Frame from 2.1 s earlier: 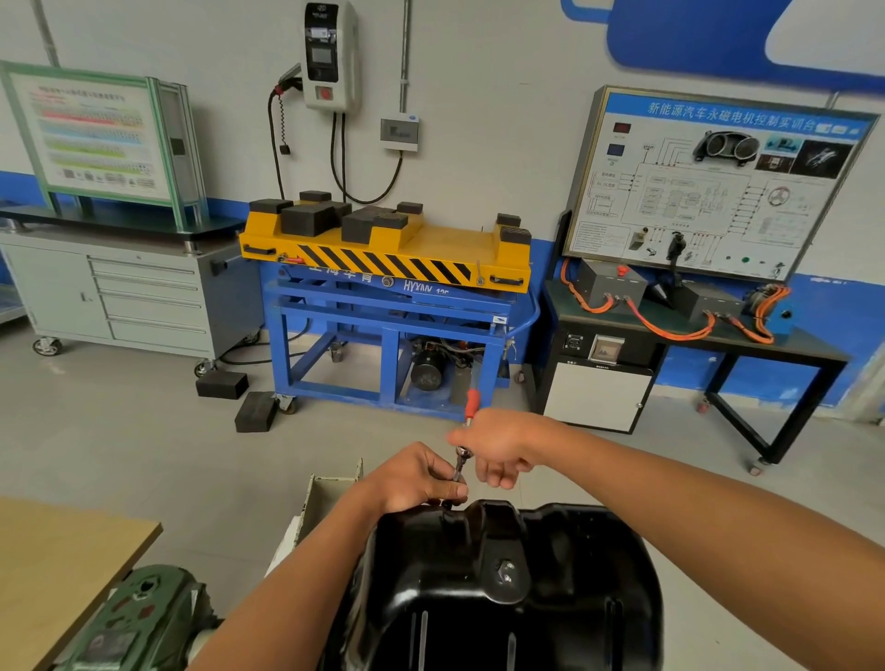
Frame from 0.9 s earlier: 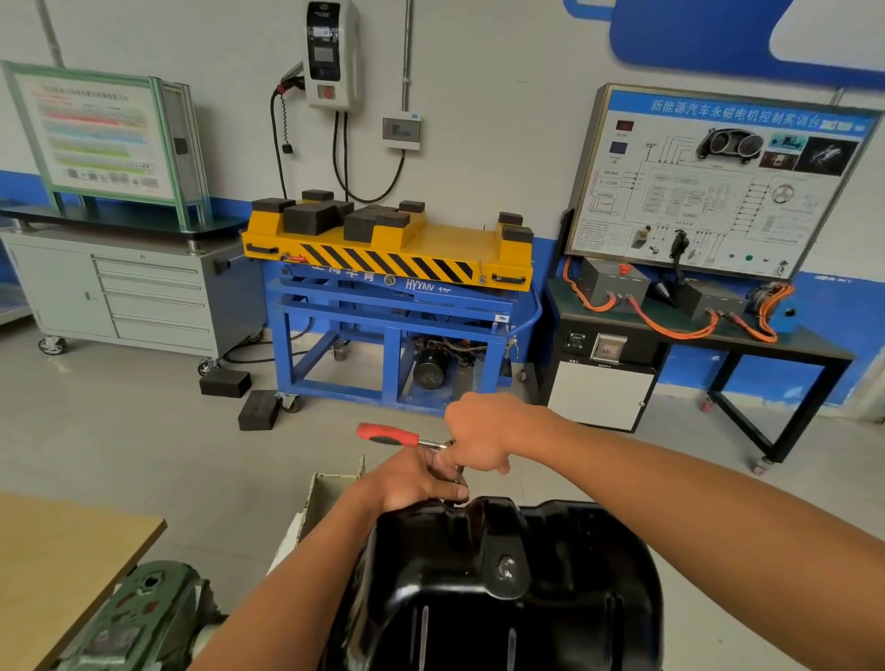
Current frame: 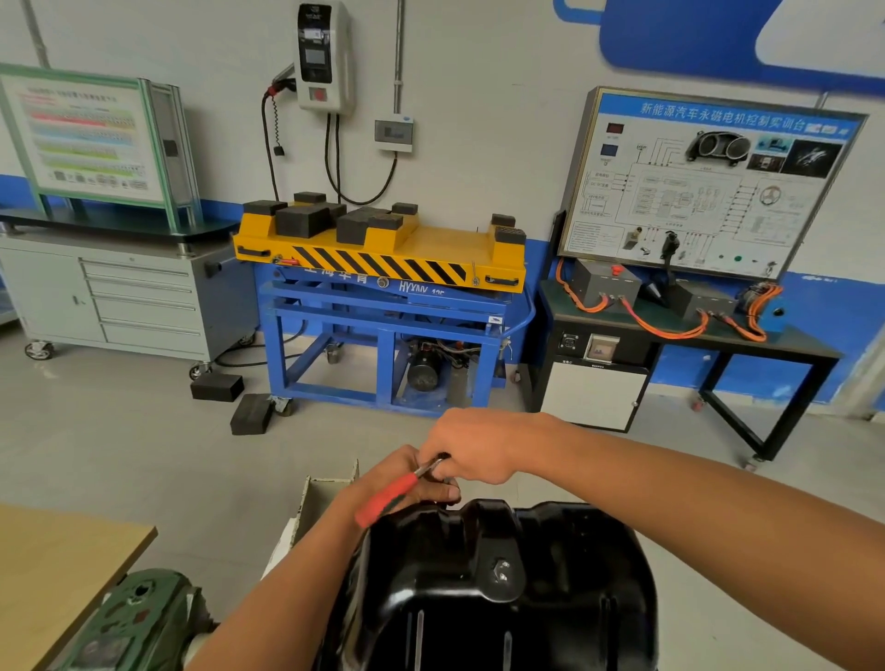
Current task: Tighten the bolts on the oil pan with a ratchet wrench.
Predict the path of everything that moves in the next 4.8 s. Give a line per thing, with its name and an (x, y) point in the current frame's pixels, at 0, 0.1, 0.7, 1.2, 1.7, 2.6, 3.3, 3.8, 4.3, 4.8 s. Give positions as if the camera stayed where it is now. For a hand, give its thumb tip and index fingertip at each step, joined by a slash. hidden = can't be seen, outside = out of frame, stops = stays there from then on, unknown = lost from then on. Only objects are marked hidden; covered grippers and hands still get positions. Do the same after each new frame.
red-handled ratchet wrench: (409, 480) (427, 494) (445, 499) (407, 497) (423, 462) (455, 438) (466, 426) (468, 419) (486, 431) (499, 424)
left hand: (458, 493)/(452, 492) (457, 497)/(453, 497) (457, 500)/(459, 497) (455, 496)/(451, 492) (463, 499)/(463, 492) (460, 500)/(467, 505) (459, 495)/(468, 502) (462, 499)/(466, 505) (502, 500)/(503, 498) (474, 508)/(491, 508)
right hand: (436, 466)/(446, 475) (453, 466)/(454, 481) (445, 492)/(460, 470) (415, 492)/(449, 471) (446, 445)/(460, 444) (478, 450)/(509, 462) (481, 446)/(505, 459) (478, 437)/(501, 461) (487, 441)/(509, 456) (503, 433)/(509, 454)

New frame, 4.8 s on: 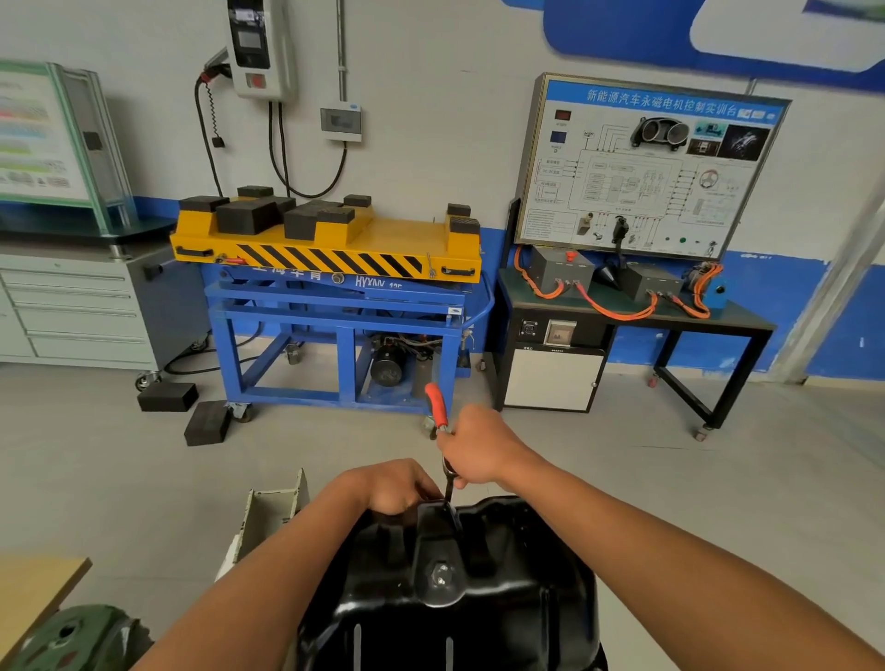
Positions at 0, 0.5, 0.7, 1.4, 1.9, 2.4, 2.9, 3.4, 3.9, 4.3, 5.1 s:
red-handled ratchet wrench: (441, 422) (441, 414) (444, 412) (440, 418) (428, 418) (402, 436) (419, 501) (409, 435) (455, 448) (450, 449) (417, 420)
left hand: (422, 508)/(440, 506) (407, 509)/(435, 505) (425, 514)/(446, 503) (403, 508)/(426, 512) (433, 505)/(448, 506) (459, 486)/(456, 489) (455, 492)/(454, 493) (458, 493)/(451, 489) (453, 498)/(454, 503) (452, 490)/(452, 491) (448, 492)/(442, 497)
right hand: (445, 431)/(451, 452) (442, 419)/(451, 445) (443, 413)/(453, 441) (436, 449)/(446, 455) (438, 447)/(457, 458) (435, 464)/(447, 465) (444, 479)/(428, 470) (432, 455)/(465, 468) (468, 427)/(453, 428) (437, 459)/(477, 454) (447, 453)/(435, 455)

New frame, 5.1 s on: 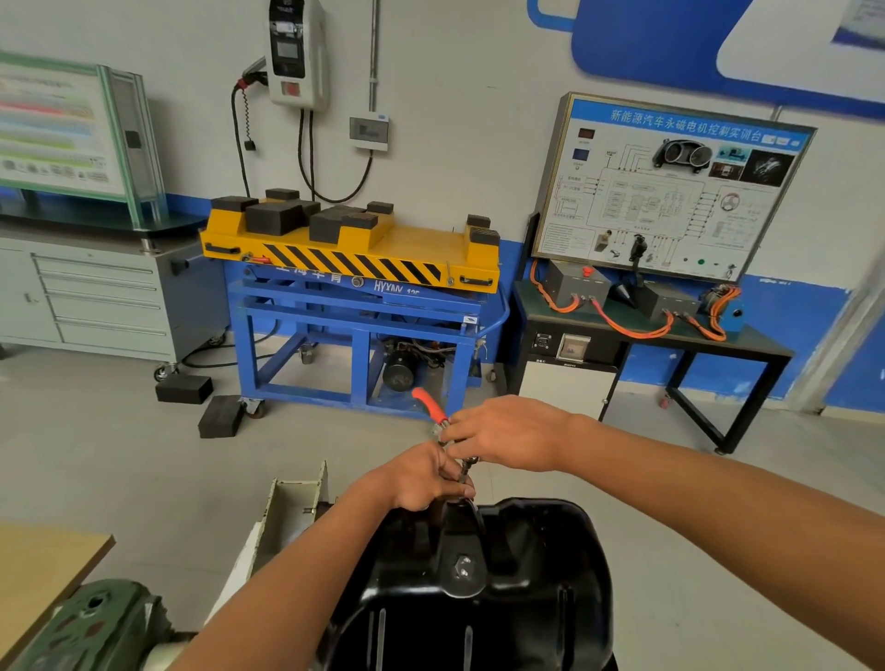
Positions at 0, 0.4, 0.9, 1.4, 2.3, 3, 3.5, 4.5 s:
red-handled ratchet wrench: (441, 419) (469, 449) (465, 457) (444, 419) (497, 497) (463, 452) (464, 448) (520, 481)
right hand: (471, 452)/(458, 454) (465, 464)/(499, 457) (482, 457)/(485, 451) (492, 445)/(463, 465) (457, 460)/(486, 476) (479, 454)/(464, 454) (471, 461)/(468, 449) (471, 456)/(487, 457)

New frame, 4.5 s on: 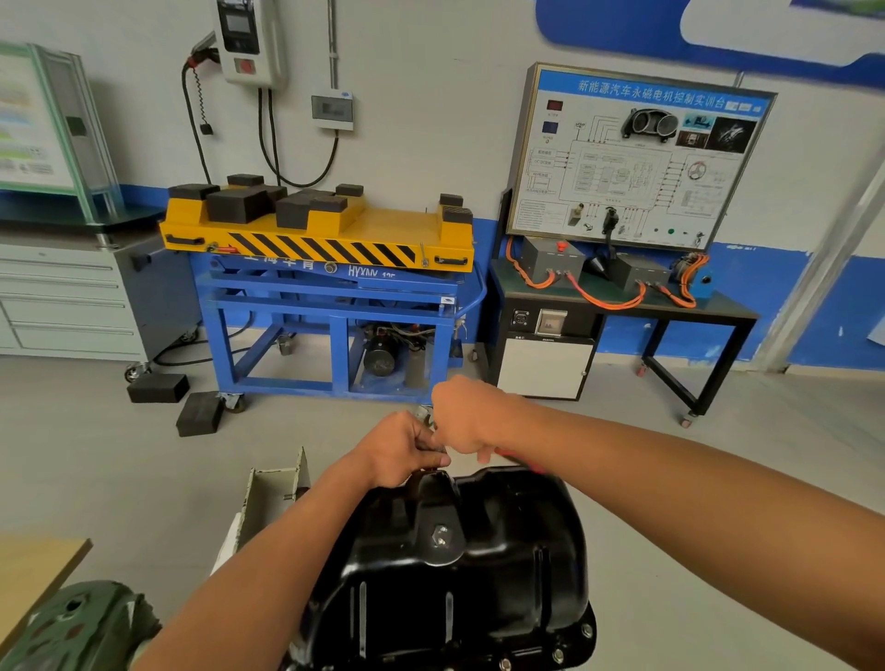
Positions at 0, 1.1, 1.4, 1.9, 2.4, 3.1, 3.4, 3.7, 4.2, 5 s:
red-handled ratchet wrench: (495, 451) (437, 416) (480, 458) (442, 420) (443, 421) (458, 462) (443, 420) (422, 390) (441, 410) (477, 464)
right hand: (446, 430)/(461, 430) (431, 428)/(458, 417) (429, 423)/(460, 426) (441, 437)/(465, 436) (453, 426)/(452, 421) (435, 426)/(444, 436) (448, 437)/(458, 429) (468, 406)/(448, 420) (448, 423)/(449, 407) (441, 427)/(449, 433)

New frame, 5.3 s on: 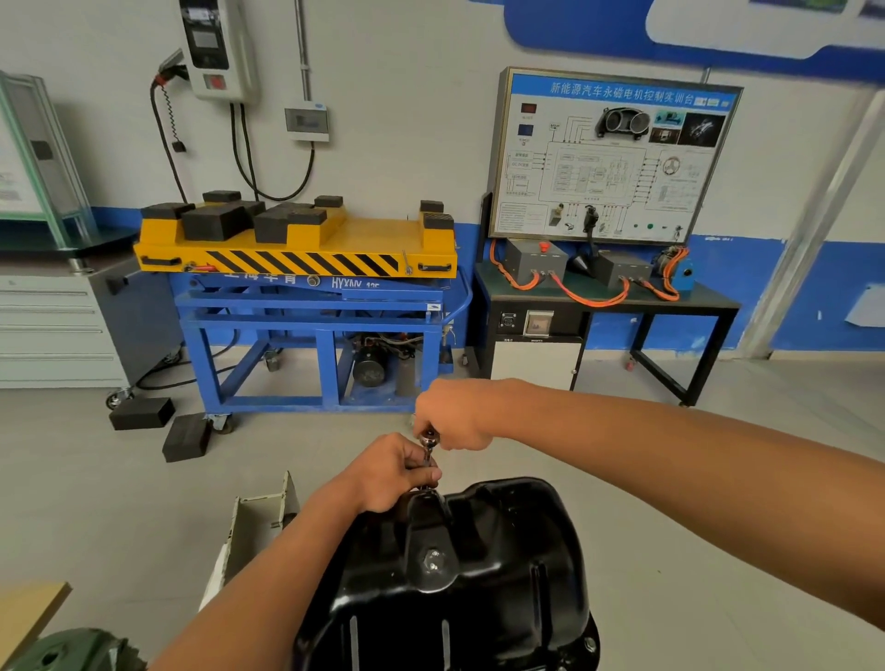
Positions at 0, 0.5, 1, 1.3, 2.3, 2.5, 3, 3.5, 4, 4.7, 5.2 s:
red-handled ratchet wrench: (430, 436) (423, 421) (490, 459) (444, 483) (406, 411) (418, 410) (477, 471) (425, 438) (413, 412) (428, 476) (427, 434)
right hand: (442, 434)/(437, 440) (451, 430)/(439, 440) (419, 442)/(453, 435) (424, 443)/(446, 468) (442, 426)/(432, 429) (434, 444)/(431, 425) (409, 437)/(456, 438) (426, 455)/(454, 446) (443, 438)/(436, 437) (413, 431)/(428, 443) (442, 442)/(452, 428)

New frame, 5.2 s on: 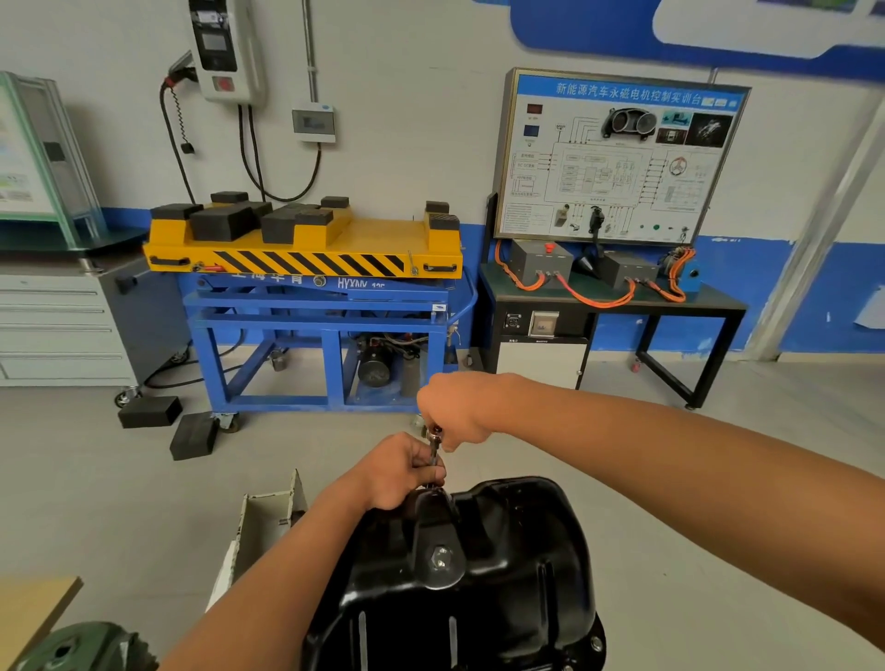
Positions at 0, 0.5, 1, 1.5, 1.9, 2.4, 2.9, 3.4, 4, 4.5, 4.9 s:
red-handled ratchet wrench: (434, 433) (436, 432) (414, 472) (429, 432) (421, 408) (468, 470) (428, 437) (431, 430) (481, 472) (432, 433) (421, 408)
right hand: (449, 442)/(459, 428) (453, 423)/(452, 422) (425, 440)/(436, 454) (451, 414)/(446, 424) (440, 441)/(442, 434) (416, 430)/(444, 423) (436, 446)/(448, 435) (431, 446)/(426, 436) (415, 447)/(463, 432) (430, 450)/(459, 432) (459, 444)/(440, 446)

